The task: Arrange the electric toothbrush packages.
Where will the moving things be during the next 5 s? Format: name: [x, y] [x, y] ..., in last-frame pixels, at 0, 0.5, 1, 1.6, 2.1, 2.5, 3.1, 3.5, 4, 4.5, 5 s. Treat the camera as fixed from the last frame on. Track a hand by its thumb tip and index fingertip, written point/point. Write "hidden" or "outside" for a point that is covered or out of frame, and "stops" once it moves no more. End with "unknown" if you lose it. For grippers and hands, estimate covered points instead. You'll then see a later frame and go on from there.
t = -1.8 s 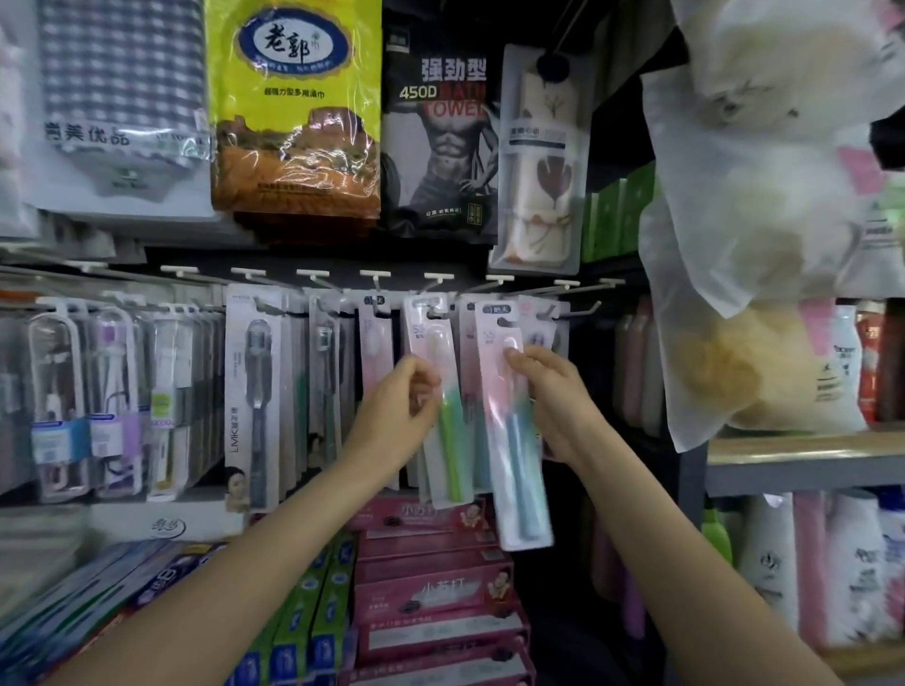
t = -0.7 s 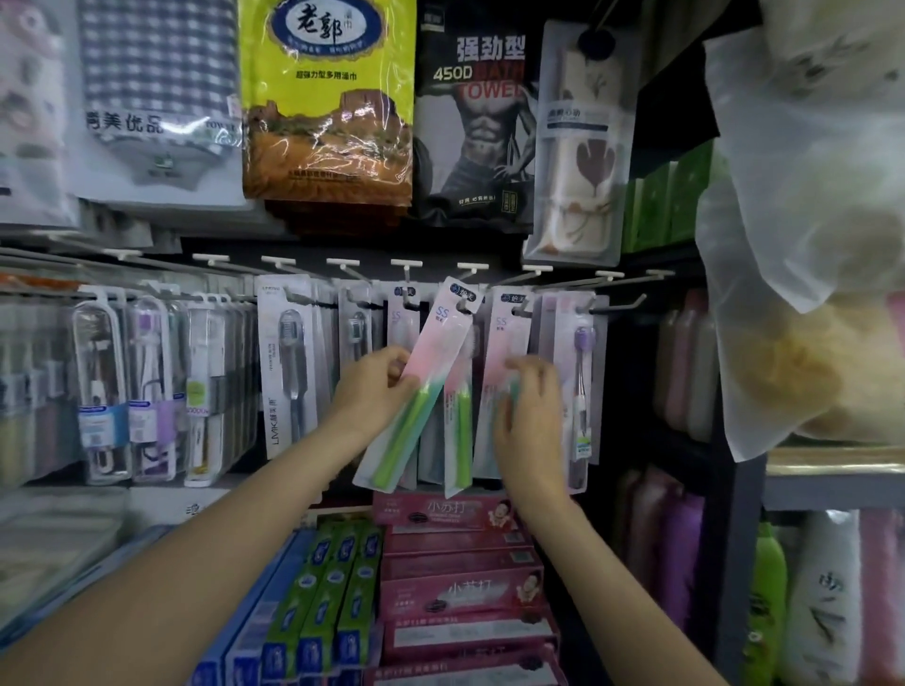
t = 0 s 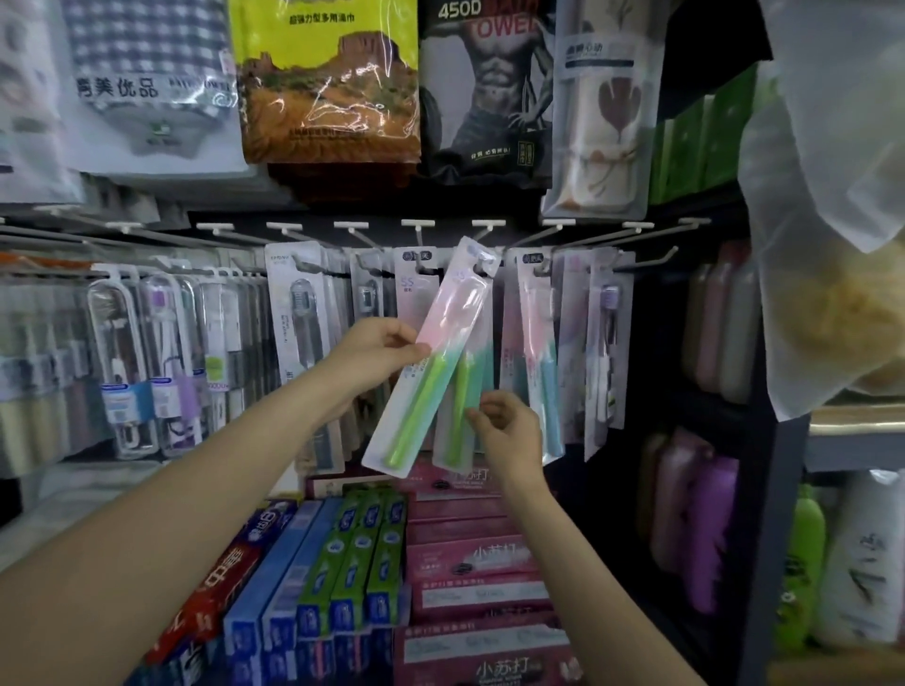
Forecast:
pink-teal pack with green toothbrush: [431, 358] [408, 341] [411, 346] [411, 341] [408, 344] [409, 342] [410, 349] [404, 347] [401, 340] [404, 340] [412, 341]
pink-teal pack with blue toothbrush: hidden [460, 363] [519, 365] [574, 350] [546, 353] [526, 338] [526, 338] [526, 338] hidden hidden hidden
pink-teal pack with blue toothbrush: hidden hidden [445, 372] [445, 372] [445, 372] [460, 344] [498, 378] [527, 394] [542, 360] [536, 354] [517, 341]
left hand: [431, 345]/[429, 352] [408, 330]/[408, 329] [414, 335]/[414, 331] [408, 328]/[410, 326] [409, 330]/[411, 328] [409, 327]/[409, 327] [413, 333]/[413, 332] [408, 327]/[407, 329] [402, 322]/[403, 318] [405, 323]/[406, 319] [406, 328]/[408, 323]
right hand: [466, 409]/[471, 401] [455, 382]/[493, 360] [537, 373]/[510, 321] [587, 373]/[601, 340] [553, 387]/[577, 358] [451, 391]/[494, 360] [525, 417]/[532, 365] [568, 456]/[567, 387] [548, 417]/[576, 340] [520, 377]/[566, 325] [479, 389]/[495, 349]

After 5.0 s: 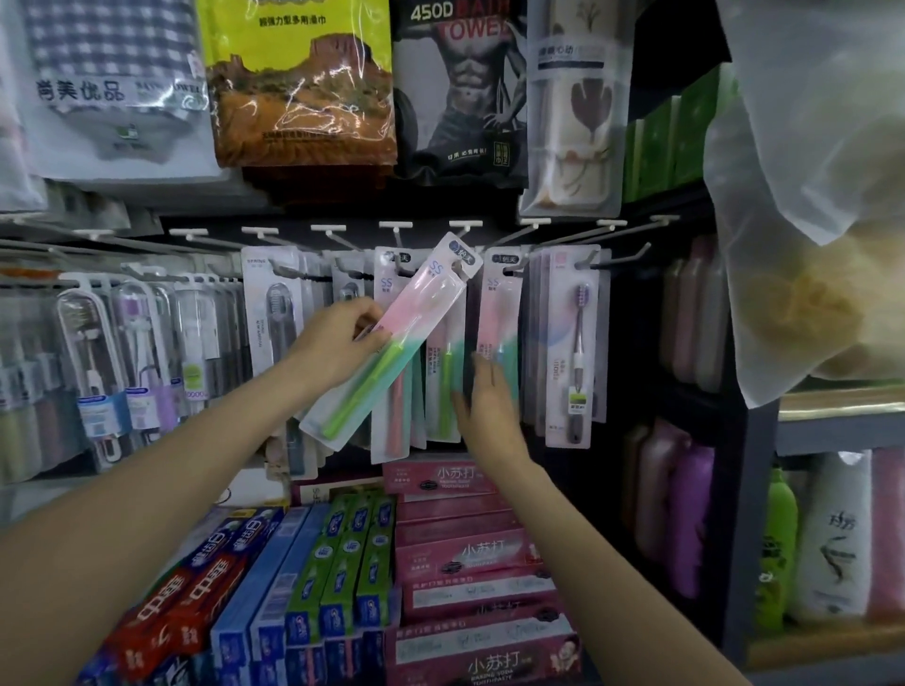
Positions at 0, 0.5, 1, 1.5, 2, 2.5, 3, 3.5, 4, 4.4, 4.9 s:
pink-teal pack with green toothbrush: [393, 342] [400, 342] [411, 352] [460, 358] [457, 338] [452, 350] stops
pink-teal pack with pink toothbrush: [393, 396] [393, 396] [393, 396] [393, 396] [393, 344] [352, 345] [374, 347] stops
white packs with grey-blue toothbrushes: [276, 332] [276, 332] [276, 332] [276, 332] [276, 332] [276, 332] [276, 332] [276, 358] [252, 356] [245, 363] [235, 371]
white pack with dark toothbrush: hidden hidden hidden [343, 335] [343, 335] [343, 335] [343, 335] [343, 347] [358, 354] [385, 347] [302, 343]
left hand: [388, 329]/[389, 325] [390, 332]/[390, 330] [400, 343]/[398, 344] [383, 382]/[386, 361] [409, 371]/[391, 362] [352, 363]/[338, 337] [339, 350]/[340, 320] [297, 368]/[258, 347] [264, 370]/[235, 345] [261, 376]/[234, 345] [233, 387]/[248, 360]
right hand: [462, 388]/[477, 348] [411, 428]/[435, 384] [448, 446]/[466, 401] [480, 372]/[498, 348] [472, 439]/[440, 397] [433, 419]/[414, 384] [418, 388]/[416, 356] [345, 377]/[382, 343] [388, 379]/[396, 334] [424, 365]/[422, 319] [312, 388]/[325, 365]

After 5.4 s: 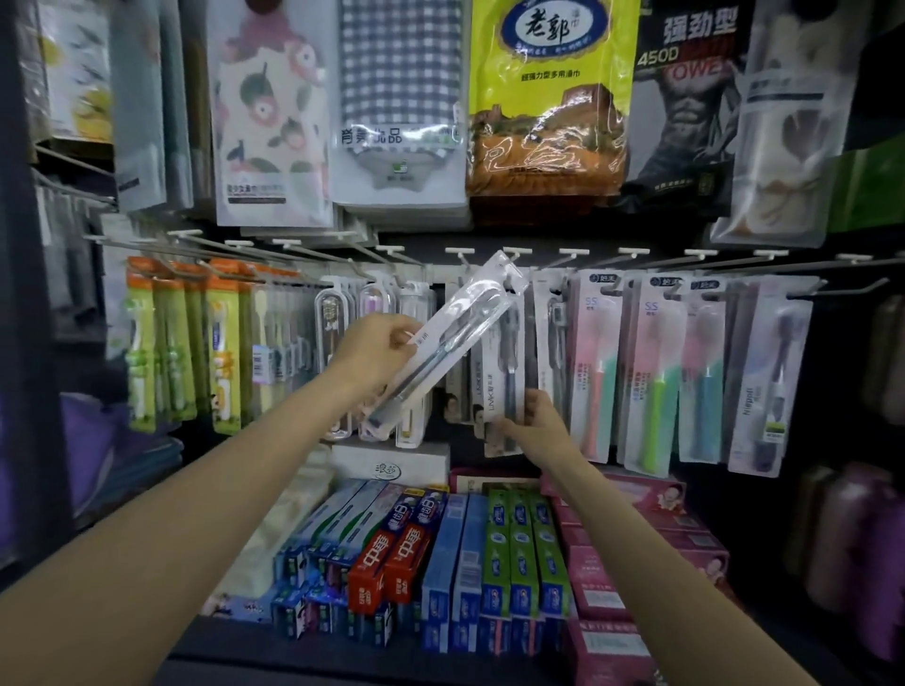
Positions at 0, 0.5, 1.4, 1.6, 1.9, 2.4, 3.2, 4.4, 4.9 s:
white packs with grey-blue toothbrushes: [441, 347] [452, 352] [461, 347] [458, 337] [453, 337] [493, 363] [461, 359] [477, 360] [495, 348]
white pack with grey toothbrush: hidden hidden hidden hidden hidden hidden [480, 399] [536, 426] [538, 361]
left hand: [412, 344]/[422, 323] [423, 358]/[431, 345] [464, 386]/[441, 351] [455, 380]/[439, 343] [449, 380]/[435, 343] [523, 404]/[486, 381] [467, 393]/[448, 363] [481, 401]/[468, 317] [489, 360]/[480, 339]
right hand: [491, 420]/[517, 391] [446, 415]/[464, 393] [455, 427]/[447, 392] [508, 418]/[509, 380] [503, 403]/[519, 376] [508, 411]/[498, 403] [483, 406]/[478, 390] [568, 448]/[545, 408] [574, 421]/[567, 369]

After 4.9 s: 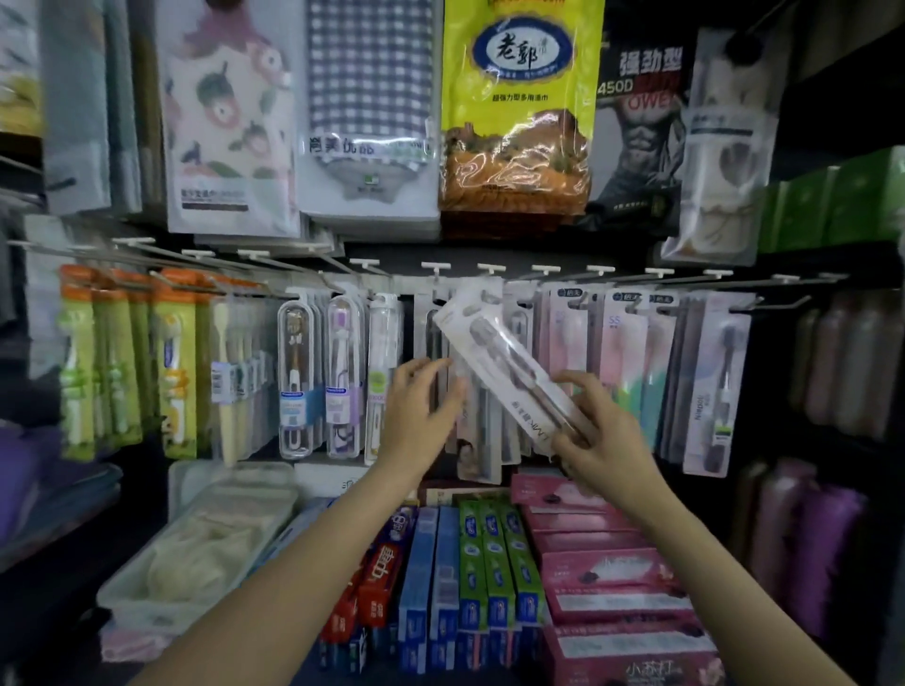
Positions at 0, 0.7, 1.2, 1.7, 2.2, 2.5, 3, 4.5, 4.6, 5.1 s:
white packs with grey-blue toothbrushes: [481, 396] [481, 396] [481, 396] [460, 374] [449, 377] [441, 375] [448, 373] [477, 377] [479, 379] [472, 367]
white pack with grey toothbrush: [518, 375] [441, 381] [429, 326] [429, 326] [429, 326] [429, 326] [429, 326] [429, 326] [429, 326] hidden
white pack with grey toothbrush: hidden hidden hidden hidden hidden hidden hidden [590, 387] [587, 371] [450, 369]
left hand: [466, 374]/[456, 352] [417, 354]/[414, 339] [403, 351]/[391, 318] [480, 389]/[451, 355] [473, 388]/[441, 374] [471, 385]/[442, 364] [464, 390]/[433, 355] [507, 405]/[453, 366] [514, 413]/[445, 361] [401, 378]/[393, 347]
right hand: [550, 432]/[543, 382] [473, 411]/[468, 386] [509, 391]/[504, 365] [470, 399]/[461, 390] [444, 415]/[443, 382] [451, 404]/[441, 390] [455, 424]/[447, 403] [635, 430]/[640, 409] [625, 415]/[633, 399] [495, 402]/[491, 357]

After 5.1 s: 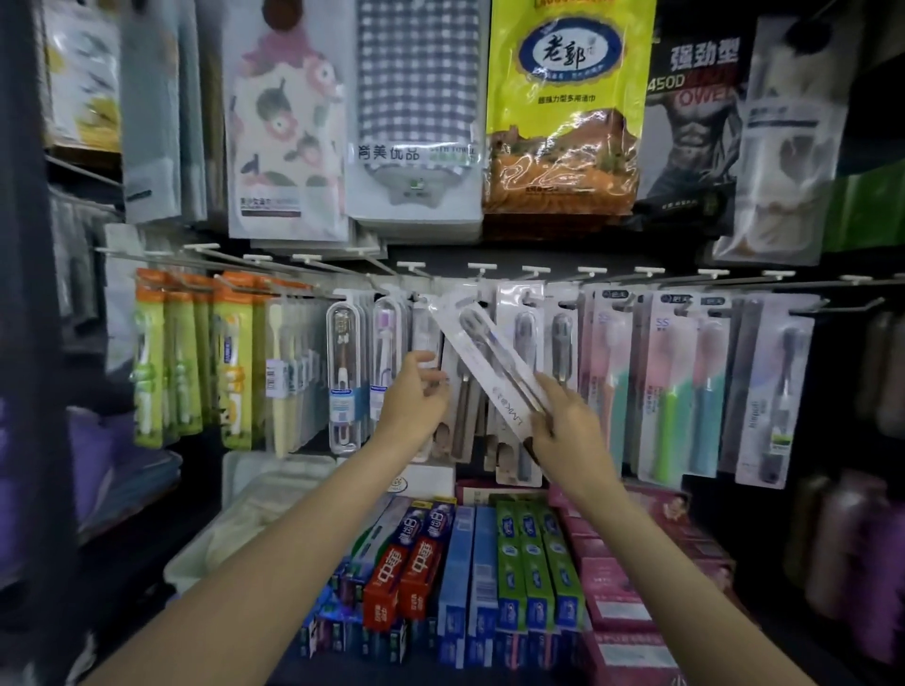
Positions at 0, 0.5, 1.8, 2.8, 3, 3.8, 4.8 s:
white packs with grey-blue toothbrushes: [520, 361] [520, 361] [478, 347] [481, 355] [491, 356] [501, 359] [550, 373]
white pack with grey toothbrush: [495, 371] [478, 391] [467, 328] stops
pink-teal pack with blue toothbrush: hidden hidden [521, 374] [557, 381] [573, 371] [585, 424] [762, 397]
left hand: [445, 378]/[437, 348] [467, 388]/[470, 339] [475, 378]/[459, 350] [483, 385]/[463, 359] [484, 385]/[465, 359] [503, 391]/[474, 367] [523, 408]/[485, 373]
right hand: [537, 404]/[534, 359] [538, 425]/[539, 407] [460, 427]/[468, 381] [569, 411]/[575, 376] [597, 404]/[591, 362] [631, 452]/[609, 414] [759, 414]/[754, 385]

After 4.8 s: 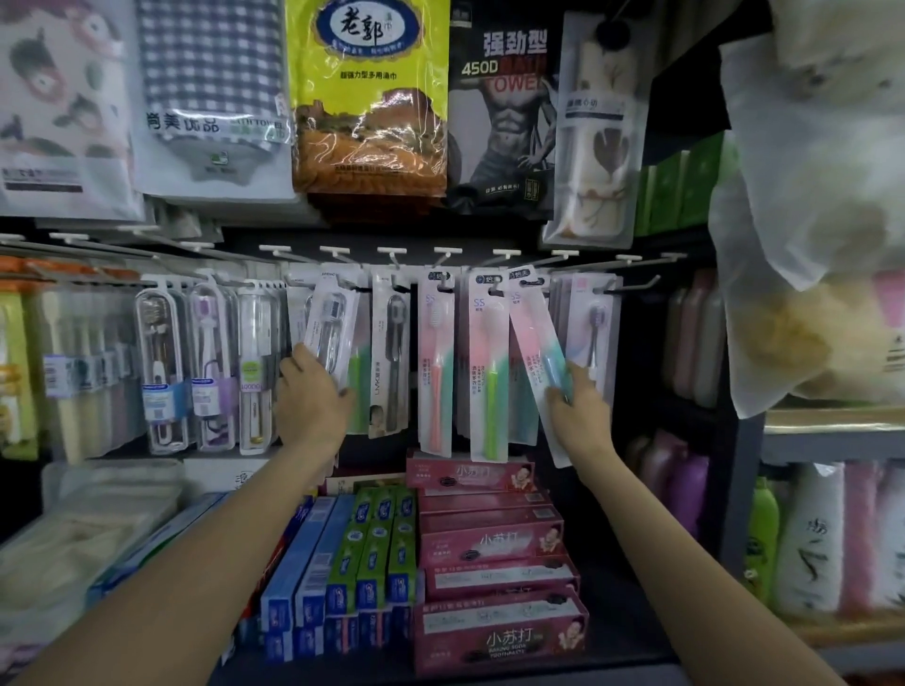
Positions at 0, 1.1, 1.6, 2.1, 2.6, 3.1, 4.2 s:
white packs with grey-blue toothbrushes: [327, 354] [309, 346] [310, 340] [318, 347] [322, 359] [319, 357] [332, 367]
pink-teal pack with blue toothbrush: [546, 368] [528, 349] stops
pink-teal pack with green toothbrush: [358, 361] [358, 361] [365, 357] [402, 341] [393, 356] [405, 335] [511, 355]
left hand: [348, 392]/[308, 359] [312, 383]/[279, 329] [308, 384]/[283, 334] [329, 383]/[296, 347] [338, 387]/[303, 356] [339, 387]/[308, 363] [357, 387]/[321, 369]
right hand: [556, 385]/[559, 358] [350, 401]/[370, 379] [372, 393]/[384, 348] [425, 348]/[406, 319] [400, 379]/[398, 346] [438, 358]/[412, 320] [532, 385]/[542, 366]

